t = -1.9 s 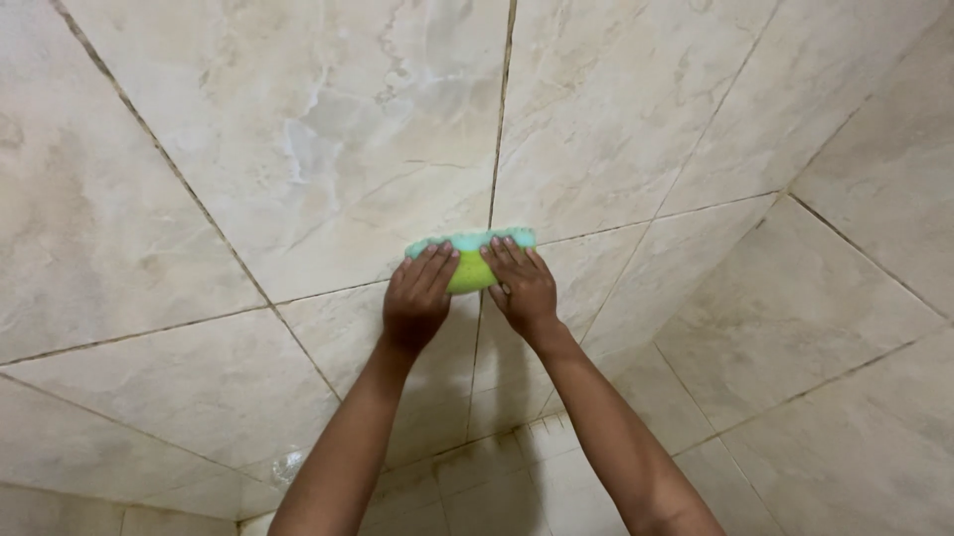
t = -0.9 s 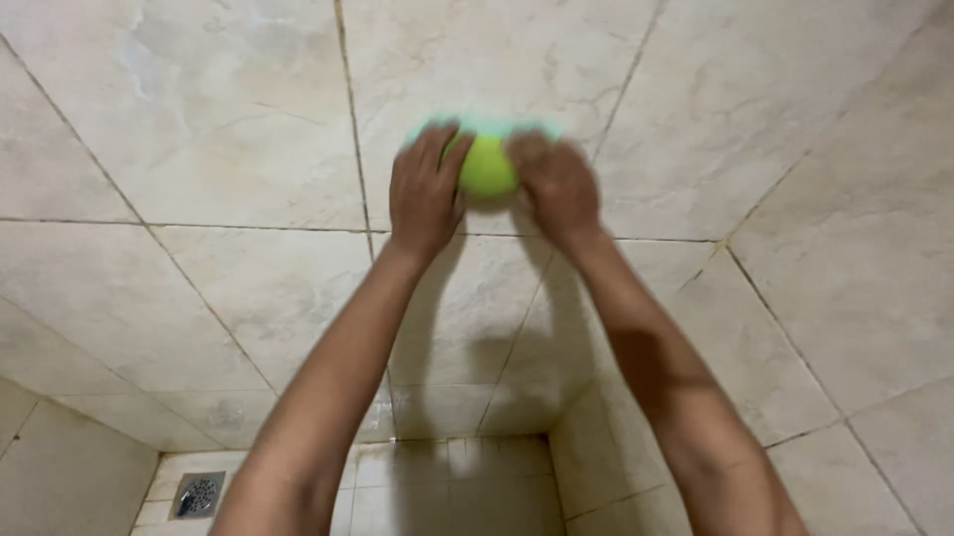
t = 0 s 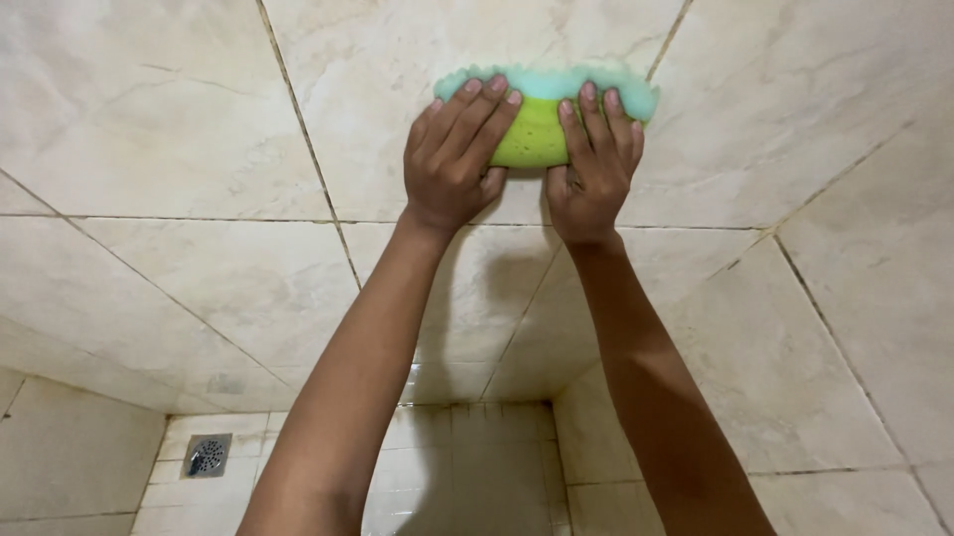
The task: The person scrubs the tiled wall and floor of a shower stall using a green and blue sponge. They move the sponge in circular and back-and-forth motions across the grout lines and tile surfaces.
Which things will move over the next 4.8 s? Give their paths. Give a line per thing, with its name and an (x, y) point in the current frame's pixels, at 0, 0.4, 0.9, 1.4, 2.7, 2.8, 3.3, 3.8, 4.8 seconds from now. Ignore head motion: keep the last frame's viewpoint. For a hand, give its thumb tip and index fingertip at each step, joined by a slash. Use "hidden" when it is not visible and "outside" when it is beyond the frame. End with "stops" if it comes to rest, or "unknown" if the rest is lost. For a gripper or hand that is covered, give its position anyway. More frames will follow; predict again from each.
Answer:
green and blue sponge: (540, 116) (528, 176) (520, 274) (473, 53) (517, 266) (552, 231) (653, 85) (638, 192) (609, 98)
left hand: (487, 138)/(514, 93) (480, 198)/(506, 160) (477, 310)/(494, 269) (386, 128)/(401, 11) (461, 307)/(481, 243) (482, 278)/(509, 211) (566, 118)/(619, 39) (573, 231)/(618, 175) (504, 156)/(561, 64)
right hand: (573, 148)/(561, 104) (563, 207)/(552, 166) (554, 302)/(535, 259) (546, 134)/(516, 23) (567, 298)/(544, 244) (606, 274)/(589, 211) (696, 148)/(700, 46) (660, 230)/(664, 168) (664, 176)/(673, 68)

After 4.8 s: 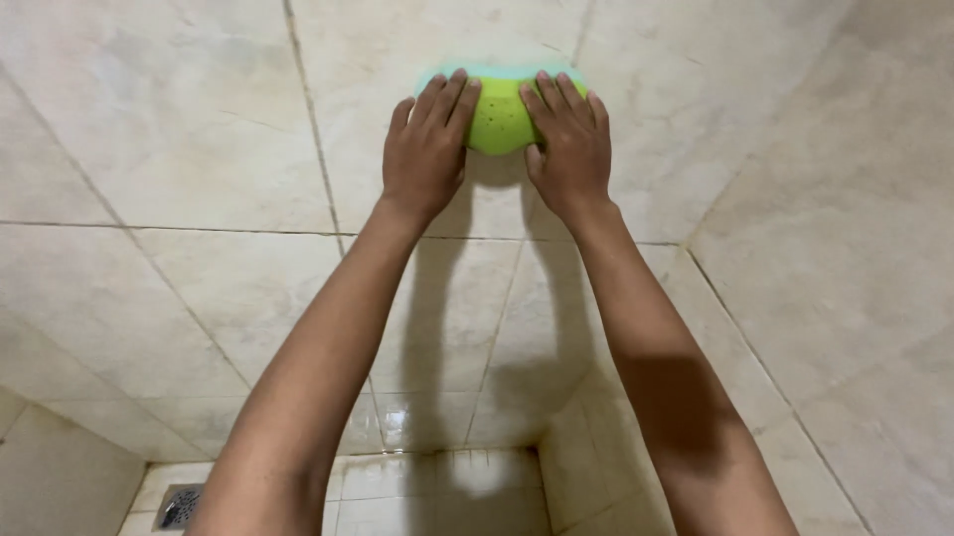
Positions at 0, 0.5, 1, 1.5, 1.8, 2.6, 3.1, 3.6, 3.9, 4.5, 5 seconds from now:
green and blue sponge: (499, 106) (499, 217) (486, 205) (489, 93) (494, 171) (486, 281) (568, 113) (557, 162) (550, 188) (543, 208) (546, 277)
left hand: (453, 139)/(474, 87) (466, 249)/(475, 203) (452, 233)/(462, 185) (436, 116)/(457, 67) (452, 192)/(470, 150) (459, 309)/(464, 266) (528, 149)/(549, 86) (523, 185)/(541, 141) (517, 212)/(534, 174) (508, 235)/(525, 196) (516, 315)/(528, 264)
right hand: (537, 149)/(524, 91) (532, 239)/(514, 201) (515, 231)/(507, 186) (520, 132)/(506, 74) (522, 196)/(510, 157) (519, 301)/(501, 264) (602, 143)/(594, 87) (586, 186)/(578, 139) (571, 208)/(566, 166) (565, 232)/(560, 189) (575, 297)/(562, 257)

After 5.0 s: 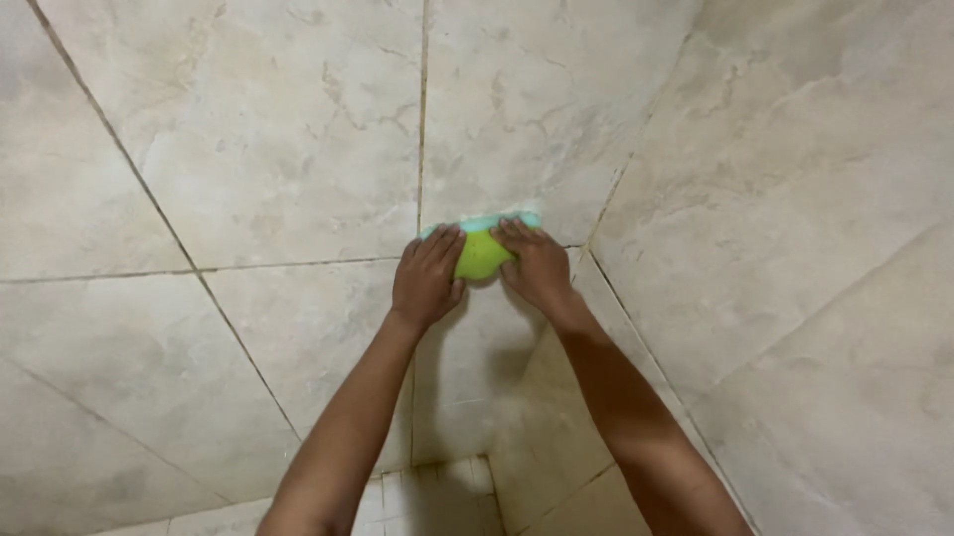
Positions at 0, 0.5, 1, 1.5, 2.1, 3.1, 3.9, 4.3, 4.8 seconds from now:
green and blue sponge: (480, 244) (535, 114) (513, 209) (497, 240) (460, 204) (470, 286) (416, 231) (420, 287) (421, 327)
left hand: (456, 279)/(463, 231) (492, 146)/(512, 94) (485, 226)/(501, 193) (460, 260)/(482, 221) (425, 226)/(441, 185) (434, 309)/(452, 273) (384, 250)/(394, 216) (391, 300)/(402, 276) (389, 345)/(399, 319)
right hand: (507, 262)/(493, 228) (560, 150)/(555, 97) (528, 235)/(529, 198) (520, 264)/(517, 224) (484, 232)/(480, 189) (492, 317)/(489, 281) (444, 257)/(432, 225) (446, 308)/(434, 282) (451, 348)/(439, 322)

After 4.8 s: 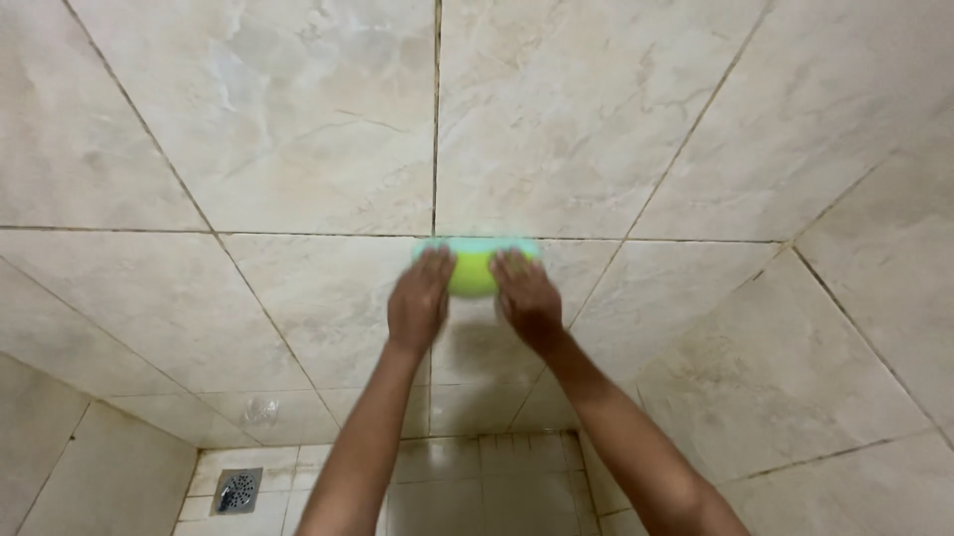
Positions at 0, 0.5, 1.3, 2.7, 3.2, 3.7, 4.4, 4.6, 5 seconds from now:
green and blue sponge: (474, 264) (488, 74) (480, 297) (553, 225) (526, 290) (515, 301) (500, 213) (502, 242) (498, 269)
left hand: (443, 279)/(454, 254) (433, 101)/(457, 55) (443, 315)/(458, 287) (512, 244)/(534, 210) (489, 308)/(512, 282) (479, 319)/(499, 289) (461, 235)/(481, 197) (465, 263)/(485, 227) (464, 291)/(482, 256)
right hand: (502, 287)/(492, 260) (526, 126)/(516, 68) (508, 318)/(496, 290) (585, 248)/(580, 214) (547, 310)/(543, 280) (538, 322)/(534, 291) (523, 241)/(517, 199) (525, 268)/(518, 232) (522, 295)/(517, 258)

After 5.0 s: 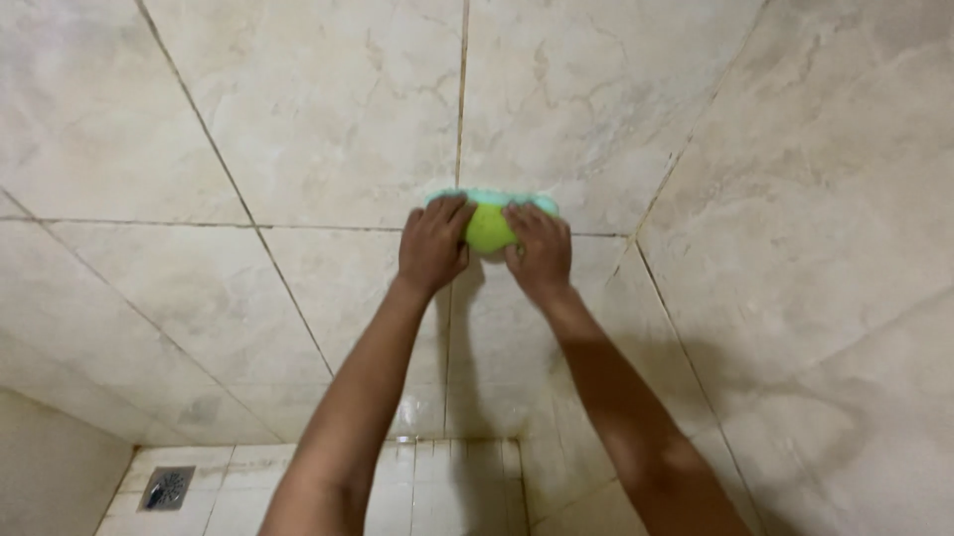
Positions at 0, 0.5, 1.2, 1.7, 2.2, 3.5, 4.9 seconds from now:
green and blue sponge: (489, 219) (506, 116) (498, 242) (525, 202) (554, 186) (573, 324) (477, 364)
left hand: (458, 240)/(473, 205) (469, 154)/(480, 95) (473, 256)/(485, 227) (491, 233)/(502, 184) (524, 198)/(540, 165) (547, 350)/(564, 310) (447, 389)/(456, 350)
right hand: (514, 245)/(506, 208) (538, 148)/(527, 101) (522, 265)/(514, 236) (555, 224)/(547, 182) (579, 213)/(572, 169) (589, 350)/(588, 315) (509, 388)/(492, 356)

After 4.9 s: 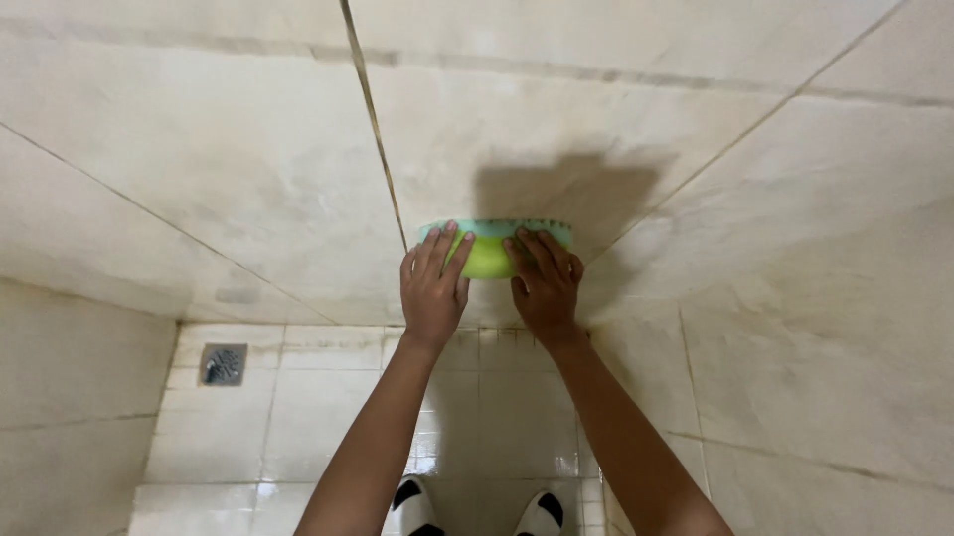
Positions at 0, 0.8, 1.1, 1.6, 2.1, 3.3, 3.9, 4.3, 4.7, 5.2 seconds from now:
green and blue sponge: (490, 247) (498, 234) (497, 245) (503, 259) (491, 233) (482, 183) (509, 183) (503, 221) (490, 257) (488, 233)
left hand: (457, 270)/(470, 233) (467, 251)/(476, 221) (469, 271)/(477, 234) (469, 298)/(446, 235) (396, 277)/(389, 222) (401, 282)/(401, 225) stops
right hand: (522, 272)/(508, 240) (523, 248)/(513, 226) (524, 262)/(511, 238) (535, 277)/(524, 245) (526, 255)/(512, 224) (518, 227)/(522, 185) (544, 229)/(540, 189) (537, 236)/(521, 209) (521, 260)/(500, 234) (521, 251)/(499, 222)

